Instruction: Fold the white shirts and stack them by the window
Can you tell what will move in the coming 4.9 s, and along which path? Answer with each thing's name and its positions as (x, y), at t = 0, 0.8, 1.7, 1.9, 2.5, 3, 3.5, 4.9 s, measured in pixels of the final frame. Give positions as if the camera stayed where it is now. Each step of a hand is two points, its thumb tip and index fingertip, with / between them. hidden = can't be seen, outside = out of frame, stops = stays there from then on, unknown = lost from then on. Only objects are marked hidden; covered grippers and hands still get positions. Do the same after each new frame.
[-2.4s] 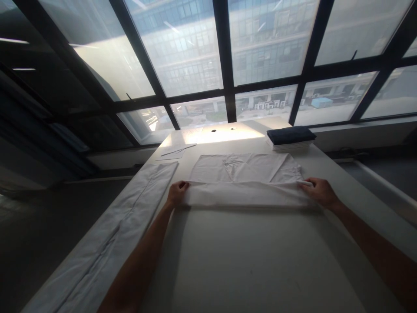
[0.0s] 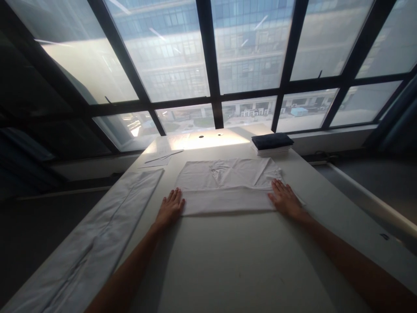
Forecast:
white shirt: (231, 186) (230, 200) (233, 212) (232, 213) (236, 213) (234, 211) (233, 218) (243, 216)
left hand: (182, 201)/(181, 192) (229, 216)/(229, 200) (190, 194)/(187, 185) (186, 182)/(183, 177) (184, 179)/(181, 178) (174, 185)/(173, 184) (173, 219)/(175, 220) (193, 203)/(191, 194)
right hand: (270, 194)/(271, 183) (238, 208)/(234, 195) (261, 179)/(258, 171) (262, 169)/(260, 164) (264, 166)/(263, 167) (273, 168)/(272, 169) (281, 188)/(279, 189) (230, 195)/(229, 185)

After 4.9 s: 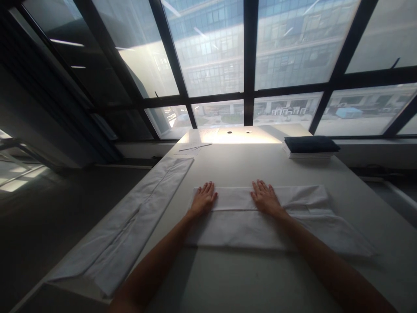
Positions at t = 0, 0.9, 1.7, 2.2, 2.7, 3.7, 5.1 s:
white shirt: (264, 217) (255, 214) (257, 211) (260, 207) (256, 205) (244, 206) (247, 203)
left hand: (217, 193)/(215, 184) (206, 191)/(204, 183) (263, 208)/(266, 197) (253, 197)/(250, 185) (204, 189)/(201, 182) (276, 200)/(277, 190) (274, 199)/(280, 194)
right hand: (253, 193)/(253, 183) (313, 186)/(316, 180) (281, 203)/(281, 193) (265, 197)/(264, 188) (265, 197)/(264, 187) (292, 184)/(296, 177) (325, 196)/(314, 187)

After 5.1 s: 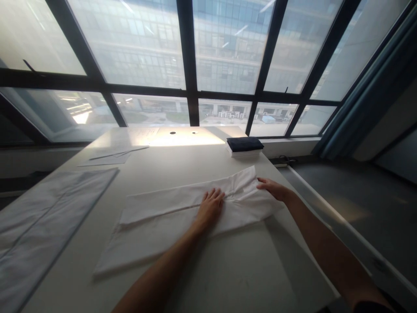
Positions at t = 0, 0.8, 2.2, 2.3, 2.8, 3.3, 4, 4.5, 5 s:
white shirt: (194, 213) (180, 220) (177, 220) (177, 220) (178, 220) (180, 220) stops
left hand: (221, 201)/(226, 194) (216, 190)/(215, 186) (203, 187)/(205, 181) (204, 187)/(205, 181) (216, 197)/(217, 186) (215, 197)/(215, 186) (213, 195)/(213, 185) (208, 193)/(207, 184) (208, 193)/(207, 184)
right hand: (257, 188)/(250, 182) (224, 199)/(217, 195) (229, 203)/(223, 194) (228, 205)/(222, 195) (224, 202)/(219, 193) (227, 181)/(226, 176) (210, 243)/(212, 217) (214, 199)/(213, 188) (226, 184)/(228, 177)

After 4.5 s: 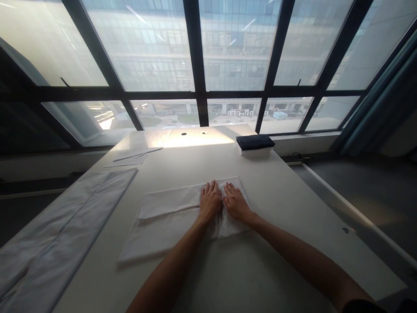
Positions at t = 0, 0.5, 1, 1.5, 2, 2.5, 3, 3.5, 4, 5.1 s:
white shirt: (193, 217) (194, 216) (194, 216) (194, 215) (198, 214) (197, 216) (195, 216) (202, 213) (213, 212) (201, 213)
left hand: (218, 192)/(217, 183) (219, 191)/(217, 183) (218, 194)/(218, 183) (200, 196)/(197, 187) (144, 216)/(143, 208) (141, 217)/(140, 225) (150, 215)/(144, 218) (171, 200)/(172, 188) (209, 204)/(203, 191) (151, 198)/(154, 193)
right hand: (225, 197)/(223, 187) (236, 183)/(238, 175) (222, 196)/(221, 186) stops

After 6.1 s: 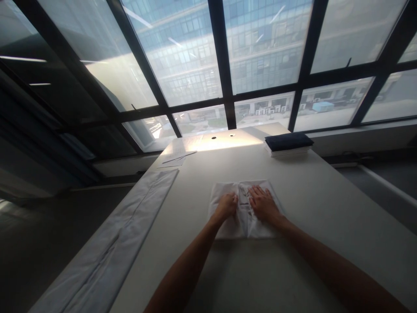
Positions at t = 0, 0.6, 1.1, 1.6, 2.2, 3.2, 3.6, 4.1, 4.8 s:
left hand: (238, 196)/(239, 199) (215, 183)/(217, 181) (219, 183)/(221, 179) (234, 195)/(234, 185) (234, 201)/(236, 191) (243, 199)/(241, 185) (241, 196)/(243, 185) (241, 196)/(241, 185) (243, 209)/(242, 193)
right hand: (251, 198)/(249, 188) (237, 217)/(230, 211) (238, 216)/(231, 212) (238, 217)/(231, 213) (238, 219)/(235, 222) (245, 203)/(242, 191) (244, 220)/(241, 203) (268, 219)/(257, 212) (266, 201)/(259, 191)

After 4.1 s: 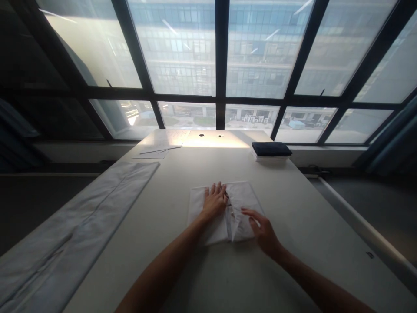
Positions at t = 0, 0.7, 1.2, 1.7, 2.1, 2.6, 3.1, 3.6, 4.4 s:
white shirt: (225, 211) (227, 211) (216, 214) (210, 215) (207, 217) (205, 217) (216, 211) (228, 205) (225, 205)
left hand: (225, 196)/(225, 186) (226, 209)/(226, 194) (213, 193)/(216, 187) (199, 195)/(201, 194) (191, 197)/(192, 192) (204, 197)/(208, 188) (196, 192)/(198, 188) (218, 197)/(224, 186) (196, 191)/(197, 185)
right hand: (250, 219)/(240, 212) (250, 202)/(243, 193) (218, 198)/(213, 190) (220, 191)/(215, 187) (205, 203)/(210, 191) (196, 224)/(201, 205) (213, 236)/(204, 237) (225, 199)/(222, 187) (254, 194)/(254, 188)

